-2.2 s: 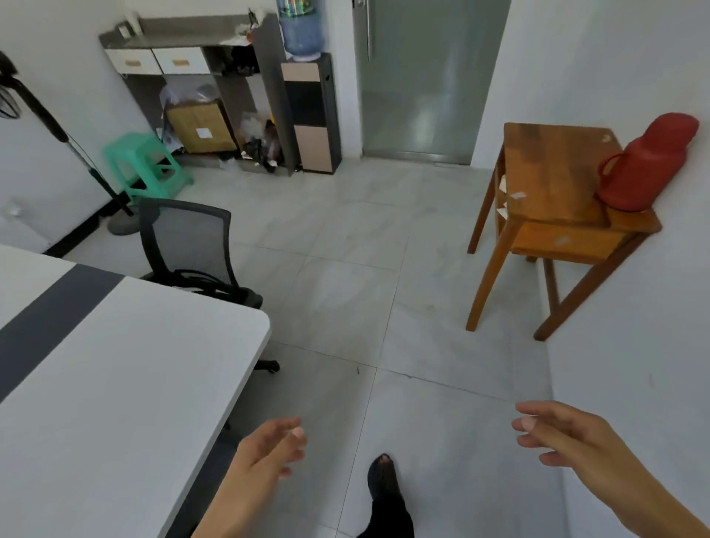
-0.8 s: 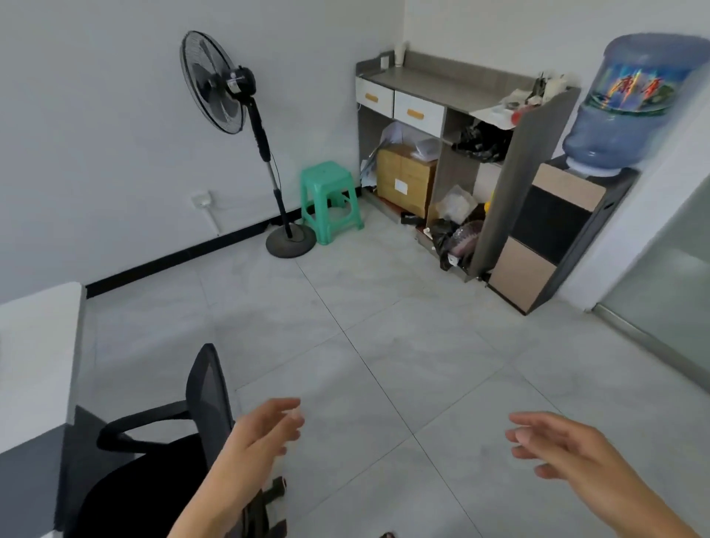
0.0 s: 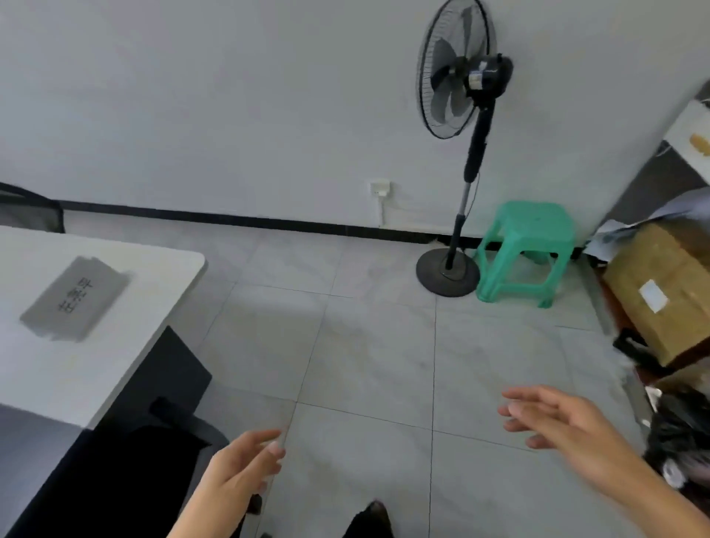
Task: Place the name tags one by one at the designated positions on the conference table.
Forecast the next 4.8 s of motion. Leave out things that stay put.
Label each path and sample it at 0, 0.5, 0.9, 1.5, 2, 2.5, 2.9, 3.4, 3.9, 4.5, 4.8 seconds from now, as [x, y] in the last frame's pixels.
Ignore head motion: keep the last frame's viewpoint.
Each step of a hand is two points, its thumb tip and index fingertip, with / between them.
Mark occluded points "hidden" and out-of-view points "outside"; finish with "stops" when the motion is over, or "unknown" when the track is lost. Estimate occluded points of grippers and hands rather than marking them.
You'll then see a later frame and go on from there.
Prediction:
white name tag 左亮平: [74, 296] [74, 296] [74, 296] [74, 296] [74, 296] [68, 292] outside [13, 338] outside [81, 178] hidden
white name tag 李杰: hidden hidden hidden hidden hidden hidden [38, 260] [68, 283] [51, 192] [123, 134] [83, 124]
left hand: [283, 445]/[288, 436] [238, 279]/[241, 276] [185, 272]/[187, 273] [126, 273]/[125, 277] [22, 283]/[7, 291] [32, 309]/[22, 311] outside outside outside [69, 171]/[74, 181] unknown
right hand: [515, 419]/[501, 403] [368, 242]/[362, 239] [294, 207]/[288, 207] [185, 191]/[181, 194] [98, 215]/[96, 218] [68, 262]/[62, 266] [7, 232]/[12, 244] [81, 267]/[72, 270] [63, 174]/[67, 185] [128, 119]/[140, 132] [85, 105]/[98, 129]

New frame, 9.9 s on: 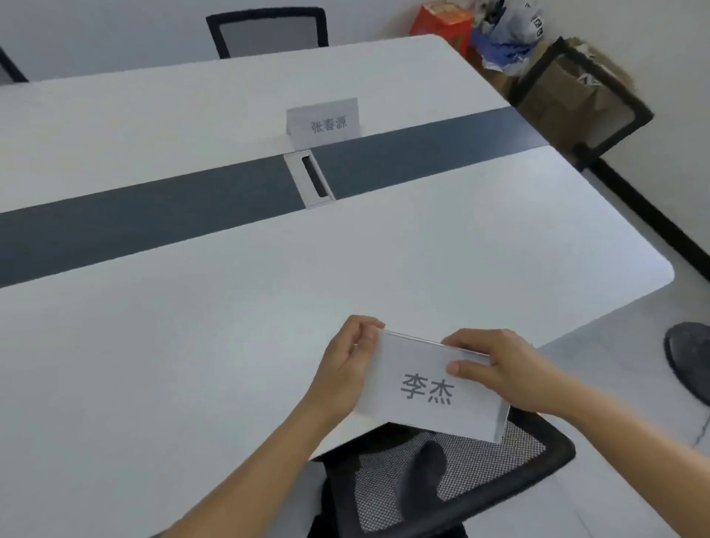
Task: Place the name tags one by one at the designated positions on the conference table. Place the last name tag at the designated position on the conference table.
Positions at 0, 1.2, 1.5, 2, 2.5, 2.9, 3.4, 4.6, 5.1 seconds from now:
white name tag 李杰: [435, 387] [376, 200] stops
left hand: [374, 326]/[385, 334] [345, 327]/[313, 329] [345, 327]/[313, 328] [345, 336]/[313, 330] [364, 356]/[354, 353] outside outside unknown
right hand: [447, 364]/[439, 354] [373, 207]/[368, 178] [372, 206]/[367, 177] [373, 208]/[367, 176] [433, 303]/[426, 303] [465, 490]/[455, 489] outside unknown

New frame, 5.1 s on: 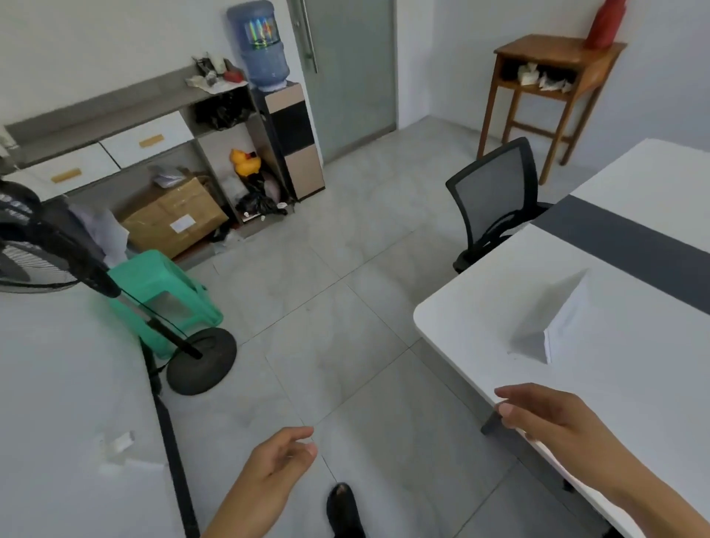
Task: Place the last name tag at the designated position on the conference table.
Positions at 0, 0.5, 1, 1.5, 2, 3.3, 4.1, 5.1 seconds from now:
white name tag 左铉封: [564, 318] [564, 318] [564, 318] [545, 307] [427, 263] outside hidden hidden
left hand: [314, 452]/[321, 439] [347, 257]/[354, 253] [445, 246]/[452, 245] [446, 237]/[453, 238] [434, 191]/[466, 204] unknown
right hand: [502, 412]/[492, 402] [469, 313]/[469, 308] [526, 321]/[561, 333] [533, 312]/[558, 323] [428, 271]/[448, 268] unknown

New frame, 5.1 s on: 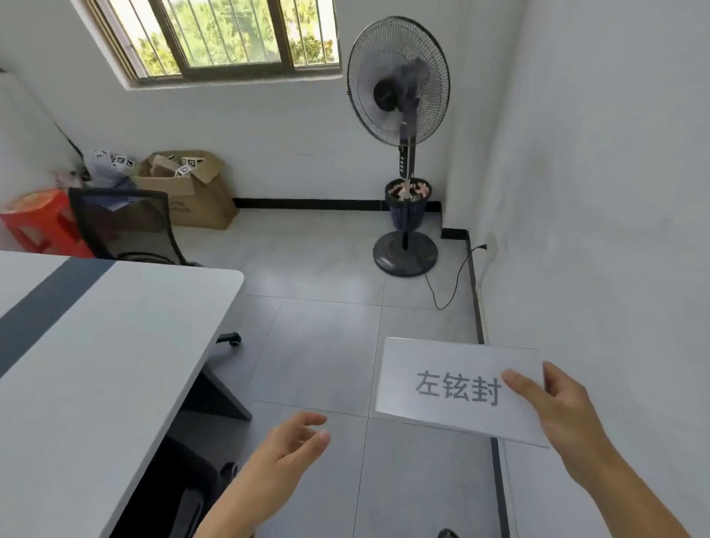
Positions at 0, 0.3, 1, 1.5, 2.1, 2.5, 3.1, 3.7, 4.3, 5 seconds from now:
white name tag 左铉封: [460, 389] [406, 277] [318, 162] [241, 121] [142, 114] [82, 133] [17, 194] outside outside outside
left hand: [329, 434]/[330, 423] [303, 320]/[301, 327] [247, 186]/[249, 188] [205, 164]/[205, 165] [114, 160]/[113, 162] [95, 167]/[95, 172] [69, 246]/[74, 255] [81, 292]/[91, 307] stops
right hand: [506, 372]/[505, 370] [431, 255]/[429, 253] [329, 146]/[327, 146] [241, 107]/[244, 111] [139, 102]/[140, 110] [71, 122]/[70, 124] outside outside outside outside

